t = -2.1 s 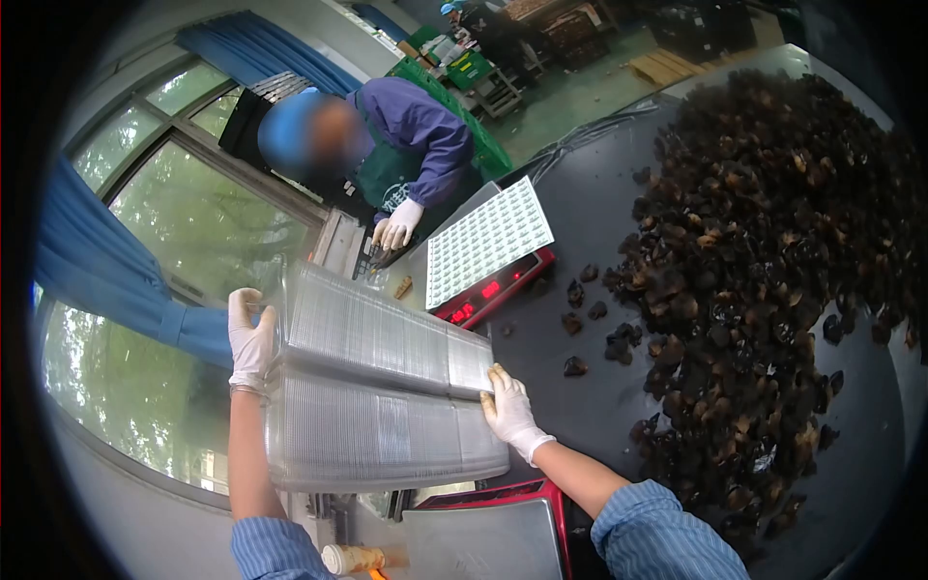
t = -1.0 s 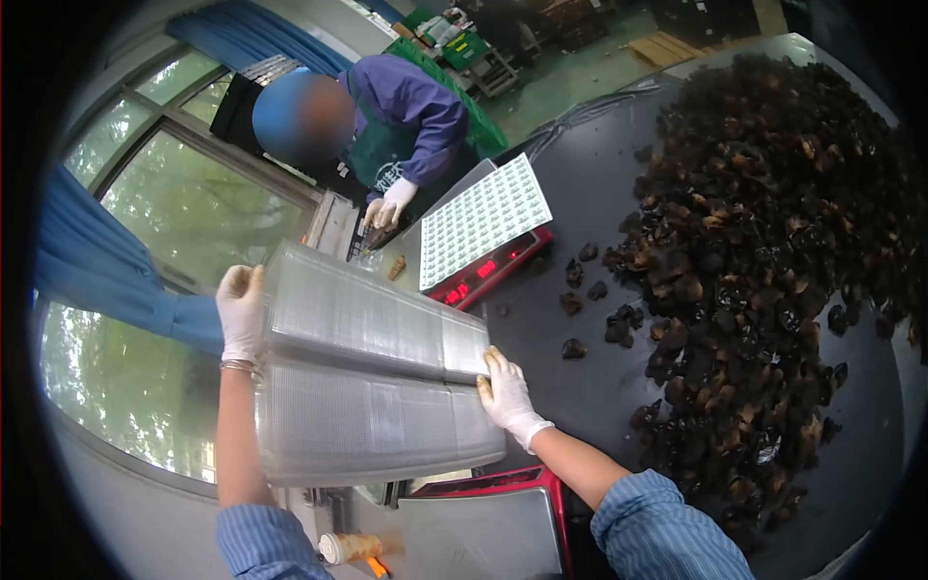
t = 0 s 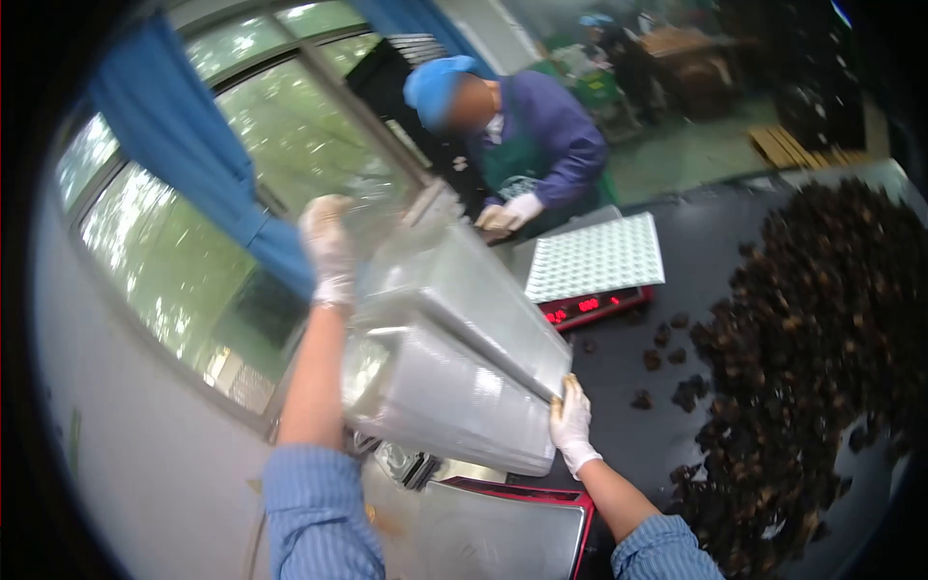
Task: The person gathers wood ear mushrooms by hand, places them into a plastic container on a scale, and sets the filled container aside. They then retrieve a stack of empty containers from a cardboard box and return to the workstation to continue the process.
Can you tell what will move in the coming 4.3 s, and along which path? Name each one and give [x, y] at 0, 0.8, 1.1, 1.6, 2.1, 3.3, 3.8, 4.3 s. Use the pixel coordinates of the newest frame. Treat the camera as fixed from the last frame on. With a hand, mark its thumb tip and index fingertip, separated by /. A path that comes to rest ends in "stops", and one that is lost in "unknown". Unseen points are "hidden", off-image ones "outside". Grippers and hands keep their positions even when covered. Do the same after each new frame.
tall stack of clear plastic containers: [452, 348] [474, 356] [551, 421] hidden hidden hidden hidden hidden
left hand: [334, 199]/[348, 208] [428, 243]/[429, 211] [574, 300]/[590, 227] unknown
right hand: [553, 400]/[567, 377] [553, 397]/[563, 380] [578, 450]/[573, 435] unknown

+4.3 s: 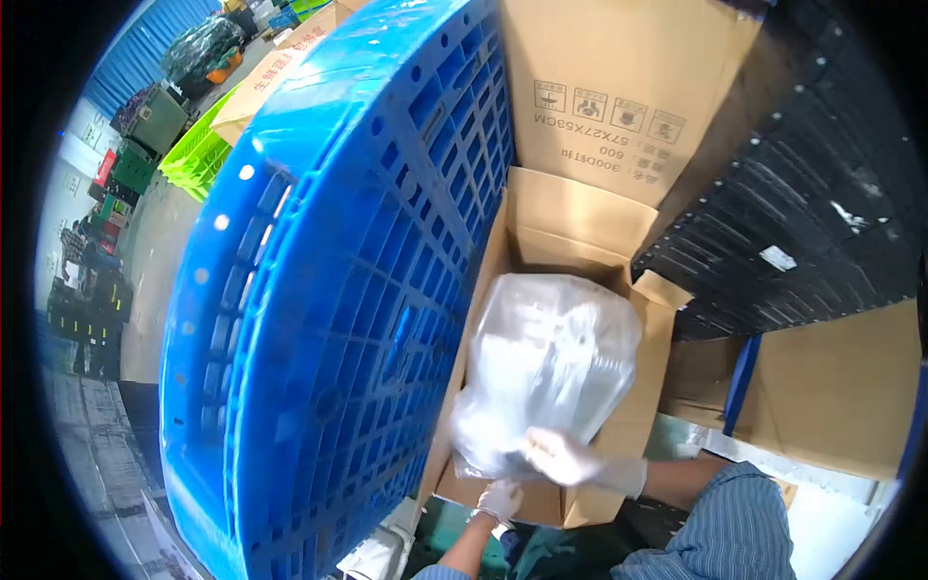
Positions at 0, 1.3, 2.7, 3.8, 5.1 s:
short stack of clear plastic containers: [548, 362] [503, 480] [512, 481] [515, 483] [508, 526]
clear plastic bag: [529, 384] [521, 483] [561, 489] [561, 429] [612, 426]
left hand: [521, 495]/[512, 485] [474, 492]/[482, 480] [475, 562]/[478, 553] [480, 501]/[495, 493] [462, 561]/[487, 544]
right hand: [520, 451]/[519, 454] [525, 417]/[525, 413] [651, 485]/[642, 475] [517, 423]/[518, 427] [518, 462]/[537, 439]

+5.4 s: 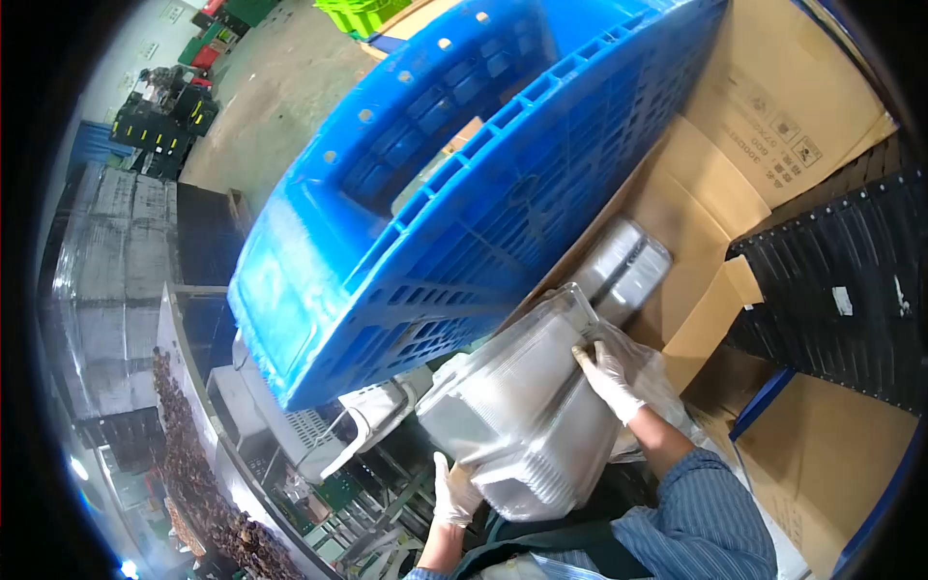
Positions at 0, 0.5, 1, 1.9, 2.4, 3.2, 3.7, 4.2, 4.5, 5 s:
short stack of clear plastic containers: [525, 413] [453, 479] outside outside outside outside outside stops
left hand: [437, 451]/[481, 442] [369, 499]/[392, 482] outside outside outside unknown
right hand: [573, 353]/[589, 348] [508, 545]/[485, 506] outside unknown

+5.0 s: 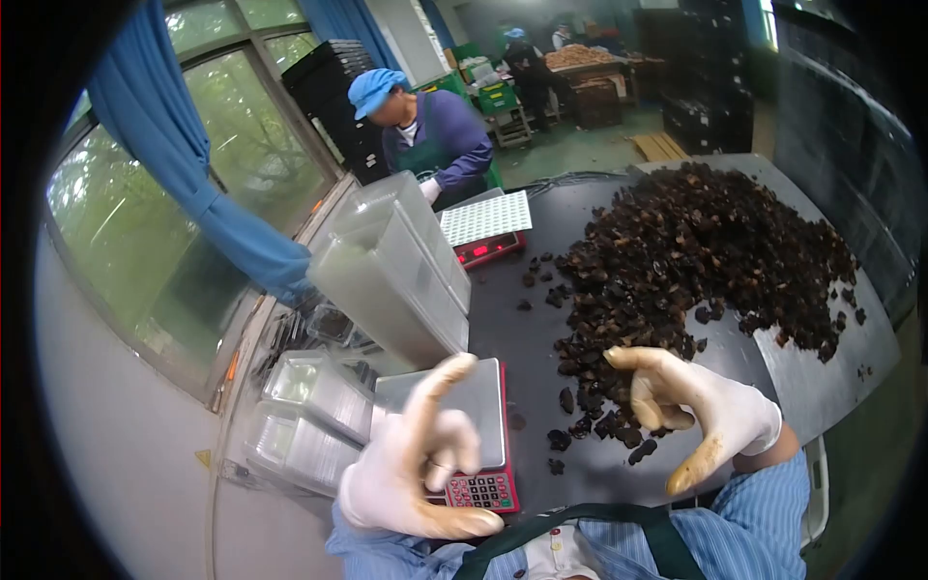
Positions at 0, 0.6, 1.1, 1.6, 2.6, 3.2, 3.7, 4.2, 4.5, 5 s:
single clear clamshell container: hidden hidden [261, 388] [431, 419] [442, 428] stops
left hand: [490, 520]/[446, 356] [265, 419]/[256, 419] [228, 416]/[225, 416] [381, 431]/[375, 411] [361, 441]/[372, 445] [373, 467]/[363, 451] [297, 461]/[270, 446] [486, 465]/[465, 426] [598, 458]/[576, 417] [590, 414]/[580, 388]
right hand: [657, 489]/[614, 362] [617, 501]/[643, 483] [620, 497]/[643, 481] [627, 493]/[641, 483] [498, 465]/[511, 437] [534, 458]/[538, 442] [547, 462]/[552, 440] [637, 431]/[650, 402] [629, 404]/[624, 387] [633, 388]/[634, 386]

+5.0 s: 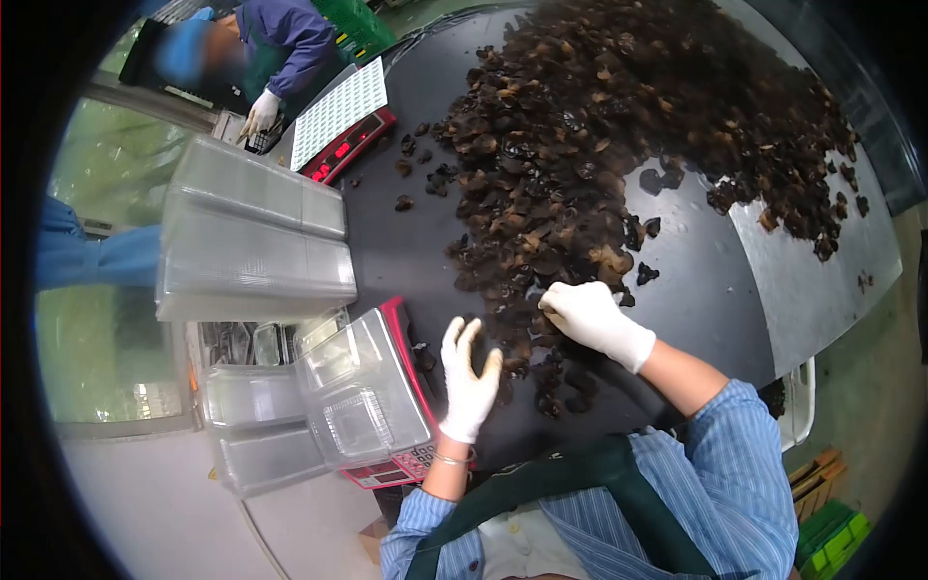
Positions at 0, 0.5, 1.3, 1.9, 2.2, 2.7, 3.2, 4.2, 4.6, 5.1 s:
large handful of wood ear mushrooms: hidden hidden hidden hidden hidden [540, 384] [540, 384] [554, 388] [532, 381] [438, 423]
single dark wood ear mushroom piece: hidden hidden hidden [589, 328] [730, 357] [738, 368] stops
left hand: [498, 355]/[478, 324] [544, 389]/[547, 362] [516, 415]/[479, 379] [512, 364]/[501, 338] [523, 338]/[520, 317] [512, 408]/[484, 375] [470, 351]/[431, 336] [548, 453]/[502, 401] [537, 383]/[515, 354] [428, 433]/[409, 406]
right hand: [553, 309]/[554, 306] [730, 394]/[729, 378] [729, 372]/[724, 369] [595, 342]/[589, 332] [711, 369]/[711, 355] [611, 407]/[599, 382] [604, 424]/[595, 364] [608, 443]/[609, 379] [537, 398]/[525, 359] [430, 425]/[406, 411]

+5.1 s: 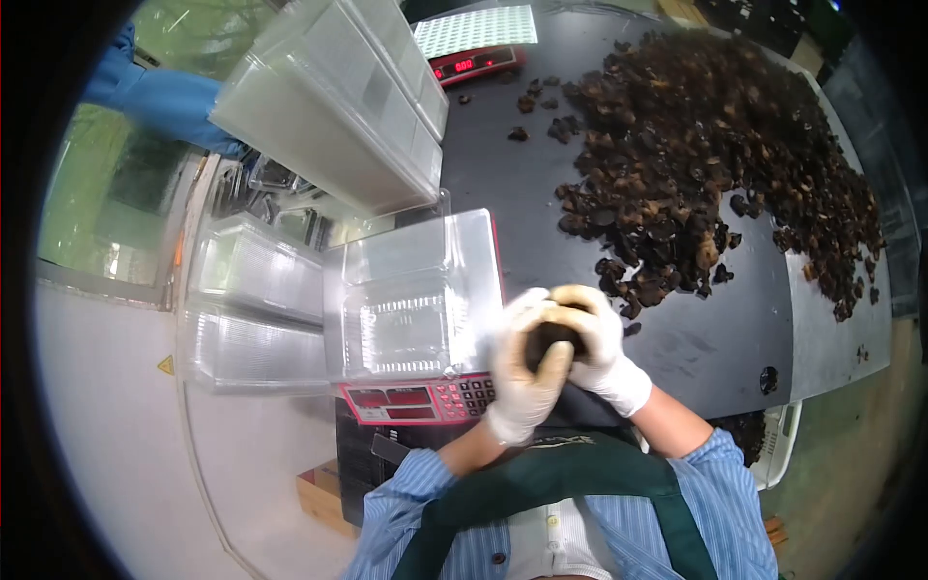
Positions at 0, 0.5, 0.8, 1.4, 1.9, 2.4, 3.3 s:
large handful of wood ear mushrooms: [552, 342] [391, 348] [405, 333] stops
small handful of wood ear mushrooms: hidden hidden hidden [630, 328] [683, 355] [594, 349] [399, 326]
left hand: [560, 344]/[543, 309] [371, 322]/[366, 301] [359, 342]/[350, 313] [612, 325]/[622, 302] [700, 345]/[710, 322] [587, 327]/[582, 292] [413, 318]/[409, 300]
right hand: [543, 342]/[545, 312] [406, 367]/[384, 322] [573, 303]/[589, 272] [653, 333]/[668, 299] [709, 371]/[721, 355] [654, 351]/[664, 317] [635, 336]/[638, 323]

